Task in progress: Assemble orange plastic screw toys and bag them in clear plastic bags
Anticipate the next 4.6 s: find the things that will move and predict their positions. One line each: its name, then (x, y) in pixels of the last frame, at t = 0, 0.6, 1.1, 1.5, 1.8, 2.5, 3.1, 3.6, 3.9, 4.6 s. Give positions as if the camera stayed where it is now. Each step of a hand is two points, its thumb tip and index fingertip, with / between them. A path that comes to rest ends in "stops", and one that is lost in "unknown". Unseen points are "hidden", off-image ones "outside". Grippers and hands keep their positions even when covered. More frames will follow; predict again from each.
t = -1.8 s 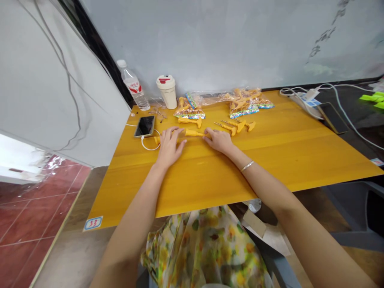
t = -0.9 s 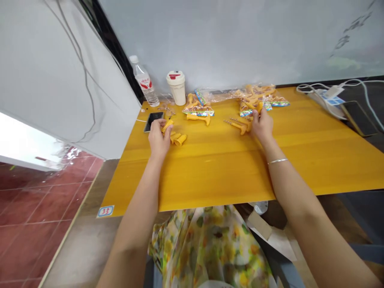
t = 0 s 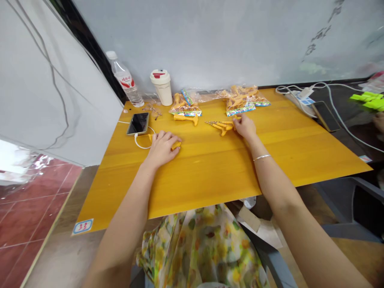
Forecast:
orange T-handle corkscrew: (220, 128) (218, 131) (222, 142) stops
orange T-handle corkscrew: (226, 125) (226, 125) (226, 125) (226, 125) (223, 132) (224, 138) (219, 137) (221, 132) stops
orange T-handle corkscrew: (229, 122) (229, 122) (229, 122) (227, 123) (226, 125) (224, 129) (221, 126) (225, 121) (223, 122) (224, 126)
orange T-handle corkscrew: (236, 119) (220, 123) stops
left hand: (179, 147)/(180, 142) (180, 148)/(182, 141) (177, 148)/(181, 139) (178, 148)/(182, 138) (178, 147)/(182, 138) (179, 144)/(180, 135) (179, 144)/(180, 135) (179, 144)/(181, 135) (179, 144)/(181, 135) (158, 132)/(142, 111)
right hand: (234, 120)/(236, 116) (222, 133)/(217, 128) (223, 135)/(217, 133) (228, 127)/(225, 122) (222, 128)/(219, 127) (225, 126)/(220, 125) (220, 140)/(219, 137) (227, 119)/(225, 118) (224, 120)/(222, 119) (192, 125)/(190, 116)

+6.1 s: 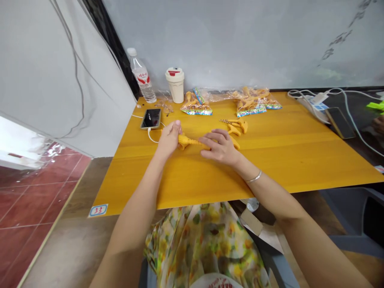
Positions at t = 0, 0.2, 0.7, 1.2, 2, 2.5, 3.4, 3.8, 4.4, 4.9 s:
orange T-handle corkscrew: (238, 142) (238, 142) (238, 142) (238, 142) (238, 142) (238, 142) (238, 142) (238, 142) (238, 142) (235, 164)
orange T-handle corkscrew: (202, 143) (204, 137) (244, 111) (245, 117) (242, 114) (218, 127) (230, 132) stops
orange plastic sleeve: (184, 140) (175, 135) (165, 118) (219, 149) (212, 146) (188, 149) (182, 154) stops
left hand: (182, 117)/(179, 133) (172, 114)/(170, 130) (171, 117)/(166, 116) (212, 151)/(217, 150) (202, 147)/(209, 144) (189, 147)/(186, 147) (183, 155)/(170, 142) (166, 167)/(153, 155) (177, 166)/(177, 166) (186, 167)/(184, 168)
right hand: (198, 150)/(200, 155) (208, 139)/(206, 141) (241, 109)/(236, 108) (255, 106)/(245, 114) (250, 105)/(241, 112) (222, 119)/(222, 125) (248, 144)/(249, 136) (252, 153)/(255, 142) (234, 166)/(234, 152) (232, 162)/(231, 152)

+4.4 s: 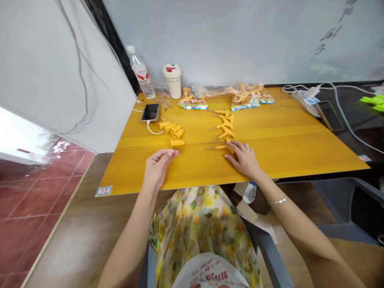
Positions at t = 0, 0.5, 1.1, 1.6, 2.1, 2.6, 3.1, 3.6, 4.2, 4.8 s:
orange T-handle corkscrew: (223, 147) (222, 147) (224, 147) (210, 118) (211, 119) (206, 126) (206, 124) (205, 127) (206, 132) (207, 127)
orange plastic sleeve: (178, 143) (178, 143) (178, 144) (179, 114) (187, 118) (190, 123) (192, 122) (191, 122) (189, 129) (193, 127)
left hand: (172, 152)/(173, 152) (180, 153)/(180, 155) (176, 151)/(179, 143) (172, 110)/(175, 108) (181, 118)/(185, 115) (185, 118)/(186, 118) (189, 118)/(186, 120) (191, 120)/(186, 120) (187, 119)/(186, 128) (191, 122)/(189, 126)
right hand: (226, 155)/(226, 143) (224, 151)/(224, 142) (227, 148)/(226, 144) (215, 116)/(213, 112) (215, 120)/(213, 116) (208, 127)/(206, 125) (210, 122)/(209, 112) (207, 124)/(207, 137) (203, 135)/(201, 132) (208, 120)/(210, 132)

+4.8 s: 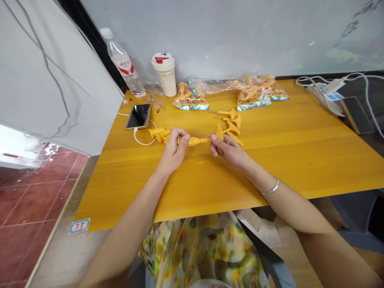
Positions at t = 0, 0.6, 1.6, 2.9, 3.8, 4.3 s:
orange T-handle corkscrew: (209, 140) (207, 143) (213, 150) (204, 172) stops
orange T-handle corkscrew: (230, 128) (230, 128) (231, 129) (230, 114) (218, 133) (218, 135)
orange plastic sleeve: (191, 141) (187, 143) (192, 149) (185, 176) stops
orange plastic sleeve: hidden hidden hidden (192, 134) (199, 138) (199, 140)
left hand: (189, 135)/(186, 138) (179, 128)/(178, 139) (187, 139)/(182, 147) (187, 136)/(180, 135) (196, 141)/(191, 134) (197, 142)/(194, 136)
right hand: (211, 134)/(213, 147) (218, 139)/(204, 127) (234, 117)/(236, 123) (238, 115)/(238, 111) (222, 124)/(226, 122) (223, 126)/(222, 123)

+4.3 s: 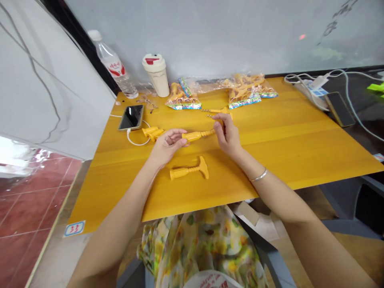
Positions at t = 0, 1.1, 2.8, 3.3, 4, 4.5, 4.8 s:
orange T-handle corkscrew: (209, 132) (206, 135) (205, 135) (206, 134) (204, 137) (195, 143) (191, 150)
orange plastic sleeve: (191, 137) (187, 136) (184, 136) (185, 135) (184, 136) (178, 146) (177, 150)
left hand: (189, 140)/(187, 134) (184, 139)/(180, 131) (180, 134)/(182, 132) (183, 139)/(181, 132) (182, 139)/(180, 134) (185, 148)/(186, 146) (182, 154)/(182, 151)
right hand: (213, 123)/(213, 120) (213, 121)/(204, 134) (213, 141)/(201, 118) (211, 121)/(205, 146) (209, 121)/(206, 145) (199, 134)/(197, 156) (201, 146)/(203, 164)

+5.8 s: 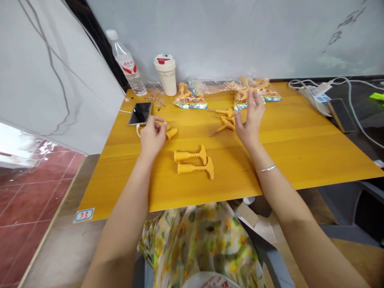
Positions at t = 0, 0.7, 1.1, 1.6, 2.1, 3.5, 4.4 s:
orange T-handle corkscrew: (226, 126) (215, 133) (214, 125) (204, 132) (208, 134) (202, 132) (197, 140)
orange plastic sleeve: (172, 133) (175, 132) (186, 134) (187, 136) (184, 134) (183, 135) (182, 142)
left hand: (166, 124)/(164, 123) (177, 135)/(175, 130) (191, 138)/(187, 132) (193, 139)/(187, 134) (193, 138)/(186, 133) (191, 137)/(190, 132) (190, 143)/(189, 141)
right hand: (236, 112)/(243, 92) (217, 133)/(214, 130) (214, 128)/(211, 123) (204, 135)/(204, 127) (205, 138)/(207, 137) (206, 133)/(204, 135) (228, 124)/(230, 114)

